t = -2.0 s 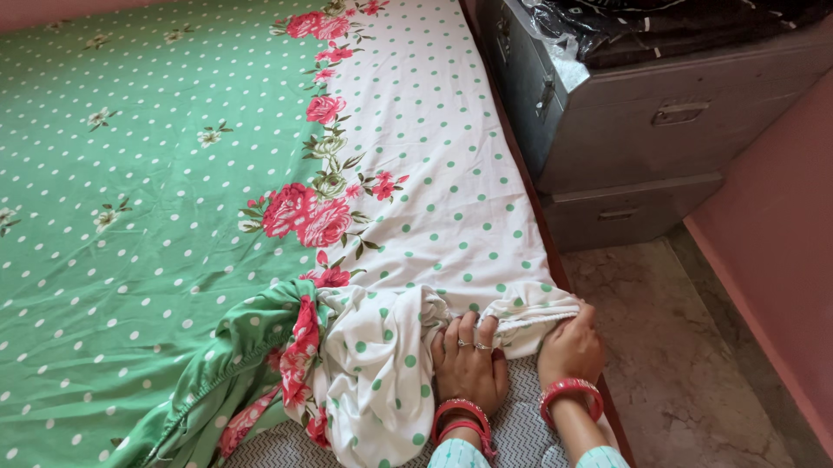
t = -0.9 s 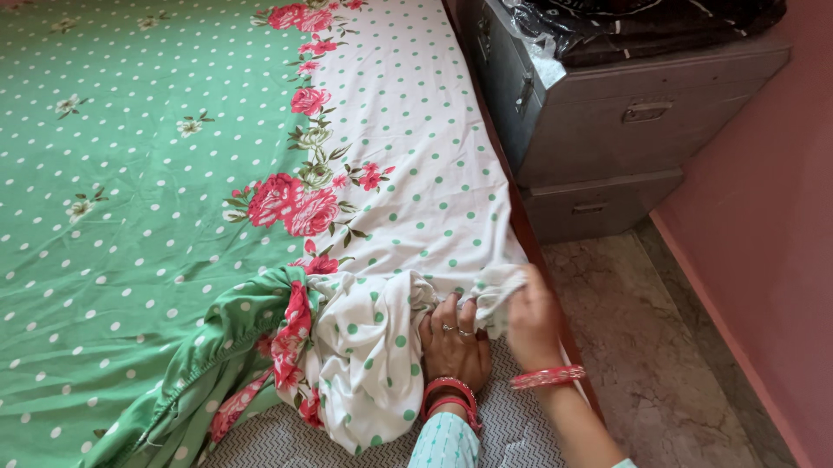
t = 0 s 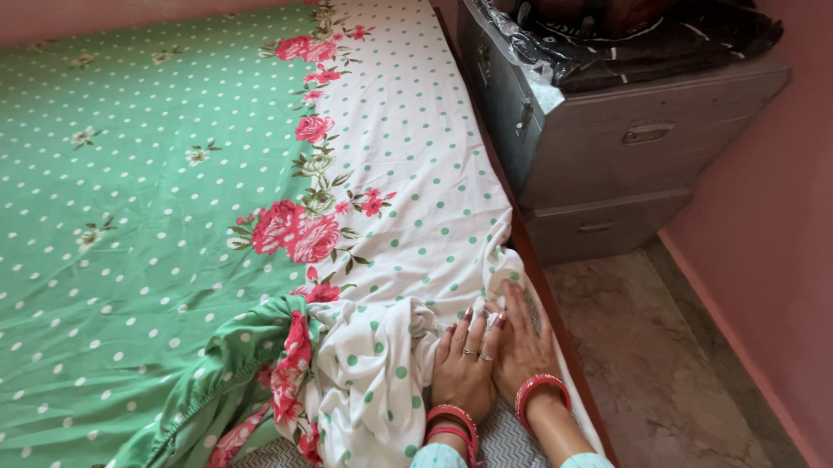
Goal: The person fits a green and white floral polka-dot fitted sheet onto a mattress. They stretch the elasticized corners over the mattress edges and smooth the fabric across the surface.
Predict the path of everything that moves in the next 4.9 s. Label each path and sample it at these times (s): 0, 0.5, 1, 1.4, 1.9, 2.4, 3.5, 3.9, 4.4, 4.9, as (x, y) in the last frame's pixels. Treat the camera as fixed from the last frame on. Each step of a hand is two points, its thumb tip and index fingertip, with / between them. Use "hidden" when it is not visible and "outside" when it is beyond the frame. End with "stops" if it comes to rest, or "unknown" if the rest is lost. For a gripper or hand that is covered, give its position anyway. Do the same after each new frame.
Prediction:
green and white floral polka-dot fitted sheet: (256, 227) (267, 214) (300, 193) (320, 189) (331, 177) (328, 188) (336, 197) (341, 191) (344, 191) (335, 194)
left hand: (488, 357)/(494, 316) (417, 254)/(410, 243) (473, 257)/(475, 223) (458, 235)/(459, 209) (445, 216)/(445, 192) (470, 229)/(465, 193) (454, 207)/(454, 186) (454, 211)/(457, 183) (464, 208)/(455, 190) (452, 201)/(449, 199)
right hand: (495, 335)/(494, 295) (479, 319)/(481, 276) (465, 261)/(469, 228) (467, 238)/(474, 211) (480, 207)/(486, 190) (490, 189)/(481, 180) (479, 222)/(488, 186) (493, 199)/(489, 189) (456, 190)/(449, 175) (450, 197)/(456, 170)

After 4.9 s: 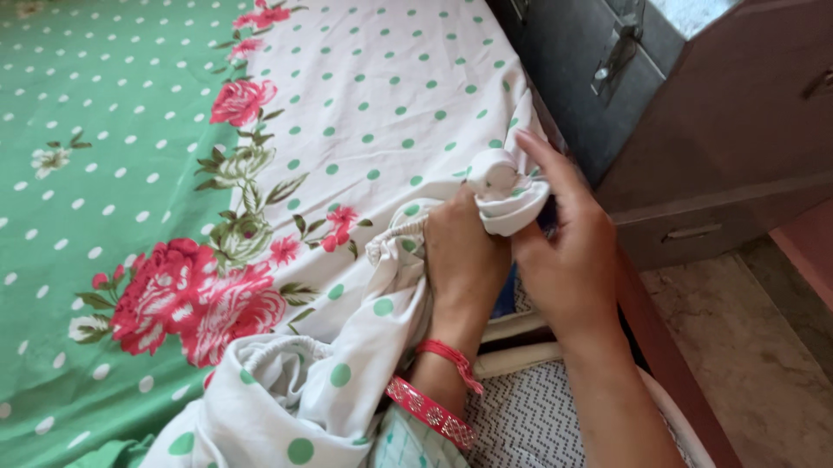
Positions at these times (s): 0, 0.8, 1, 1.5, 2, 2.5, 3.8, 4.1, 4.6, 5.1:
green and white floral polka-dot fitted sheet: (241, 211) (242, 192) (239, 194) (243, 202) (238, 172) (211, 173) (161, 25) (160, 45) (162, 52) (141, 86)
left hand: (498, 210)/(490, 206) (510, 209)/(502, 191) (521, 215)/(521, 192) (513, 166)/(461, 122) (487, 191)/(428, 146) (450, 179)/(449, 165) (397, 116)/(385, 118) (414, 128)/(408, 139) (405, 123)/(400, 135) (444, 157)/(389, 118)
right hand: (504, 209)/(516, 145) (501, 160)/(534, 109) (512, 150)/(503, 150) (573, 104)/(556, 102) (509, 153)/(498, 129) (449, 169)/(461, 140) (463, 139)/(443, 84) (448, 145)/(413, 76) (441, 148)/(409, 85) (447, 142)/(414, 106)

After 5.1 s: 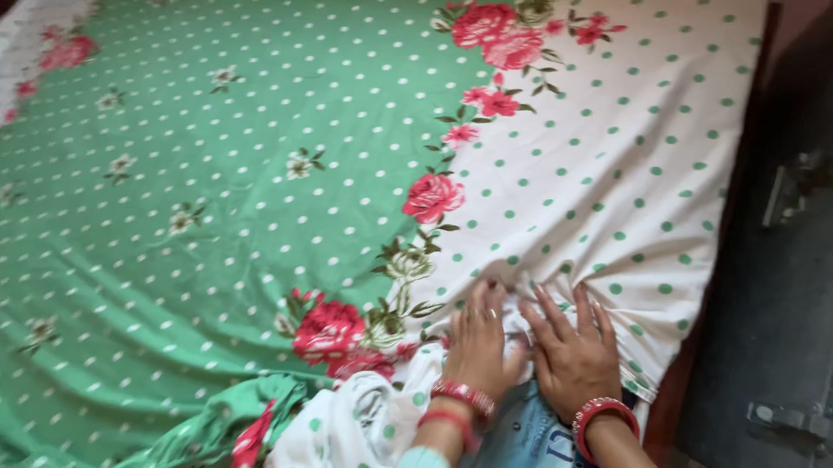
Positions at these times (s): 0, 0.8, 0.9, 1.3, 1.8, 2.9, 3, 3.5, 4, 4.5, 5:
green and white floral polka-dot fitted sheet: (351, 208) (302, 86) (314, 84) (363, 83) (416, 73) (446, 116) (452, 118) (501, 111) (503, 116) (498, 113) (487, 117)
left hand: (527, 352)/(504, 296) (360, 165)/(337, 123) (451, 222)/(433, 161) (588, 235)/(571, 188) (571, 238)/(560, 190) (596, 230)/(601, 191) (608, 218)/(612, 172) (597, 234)/(623, 208) (613, 200)/(612, 190) (610, 212)/(627, 175) (609, 204)/(601, 205)
right hand: (536, 343)/(527, 303) (667, 176)/(679, 170) (659, 175)/(666, 158) (574, 245)/(574, 215) (581, 229)/(581, 198) (585, 260)/(608, 228) (595, 245)/(615, 217) (606, 229)/(619, 231) (633, 275)/(665, 256) (680, 221)/(676, 210) (647, 205)/(641, 197)

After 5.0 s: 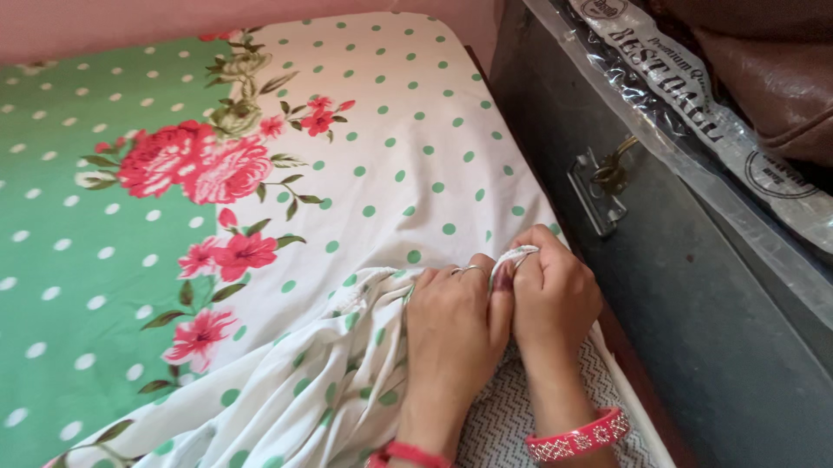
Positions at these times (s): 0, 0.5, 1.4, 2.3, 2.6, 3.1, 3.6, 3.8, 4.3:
left hand: (504, 280)/(491, 285) (514, 263)/(497, 276) (448, 229)/(474, 255) (570, 249)/(557, 222) (545, 260)/(501, 260) (423, 222)/(448, 246) (347, 214)/(379, 238) (466, 225)/(379, 198) (508, 261)/(483, 254)
right hand: (536, 252)/(519, 245) (585, 278)/(557, 283) (574, 255)/(546, 253) (506, 250)/(513, 266) (555, 233)/(528, 276) (562, 231)/(523, 257) (466, 289)/(449, 250) (494, 280)/(498, 253) (513, 258)/(516, 252)

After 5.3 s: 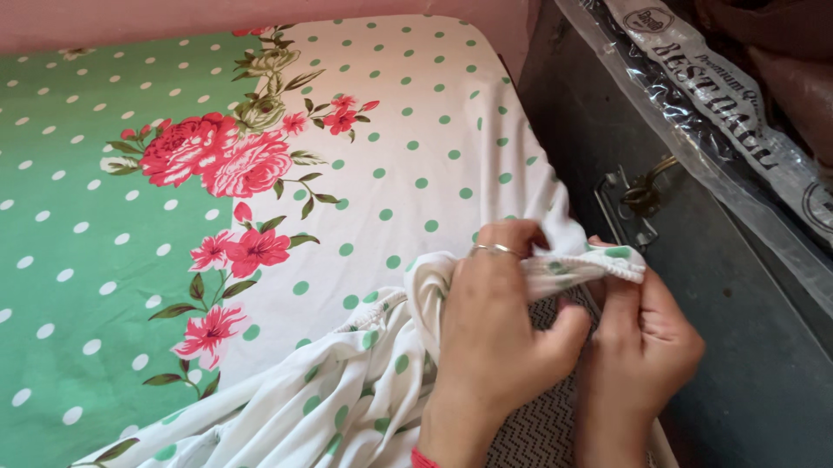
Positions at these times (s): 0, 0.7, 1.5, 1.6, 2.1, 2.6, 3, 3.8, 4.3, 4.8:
green and white floral polka-dot fitted sheet: (258, 237) (251, 239) (252, 238) (250, 238) (239, 240) (237, 238) (232, 241) (240, 241) (219, 248) (120, 217)
left hand: (562, 297)/(542, 236) (524, 266)/(517, 261) (542, 259)/(507, 228) (561, 261)/(507, 205) (559, 243)/(517, 192) (479, 200)/(524, 222) (473, 192)/(505, 236) (496, 190)/(530, 255) (486, 228)/(455, 194) (471, 193)/(494, 148)
right hand: (620, 261)/(608, 240) (547, 262)/(554, 232) (582, 213)/(577, 215) (585, 209)/(579, 210) (574, 195)/(559, 179) (531, 211)/(546, 183) (494, 212)/(492, 202) (492, 213)/(494, 206) (470, 228)/(490, 206) (484, 345)/(518, 267)

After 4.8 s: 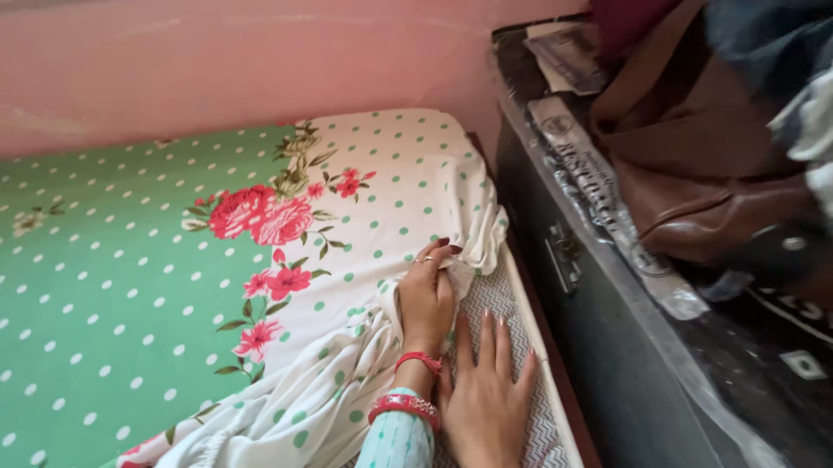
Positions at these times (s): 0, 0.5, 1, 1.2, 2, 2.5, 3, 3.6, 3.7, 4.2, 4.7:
green and white floral polka-dot fitted sheet: (254, 279) (242, 250) (242, 237) (249, 238) (260, 223) (274, 228) (276, 229) (276, 277) (266, 292) (230, 273) (233, 245)
left hand: (440, 266)/(453, 241) (450, 314)/(435, 266) (402, 237)/(400, 211) (395, 218)/(391, 190) (452, 239)/(447, 212) (448, 231)/(447, 227) (445, 238)/(460, 217) (452, 242)/(454, 222) (449, 250)/(449, 228) (451, 264)/(438, 217) (462, 251)/(440, 211)
right hand: (445, 357)/(467, 311) (431, 336)/(457, 297) (426, 308)/(444, 257) (428, 304)/(443, 253) (441, 264)/(460, 231) (456, 252)/(483, 237) (448, 266)/(470, 230) (465, 283)/(479, 246) (470, 275)/(479, 243) (473, 238)/(488, 237) (468, 238)/(491, 237)

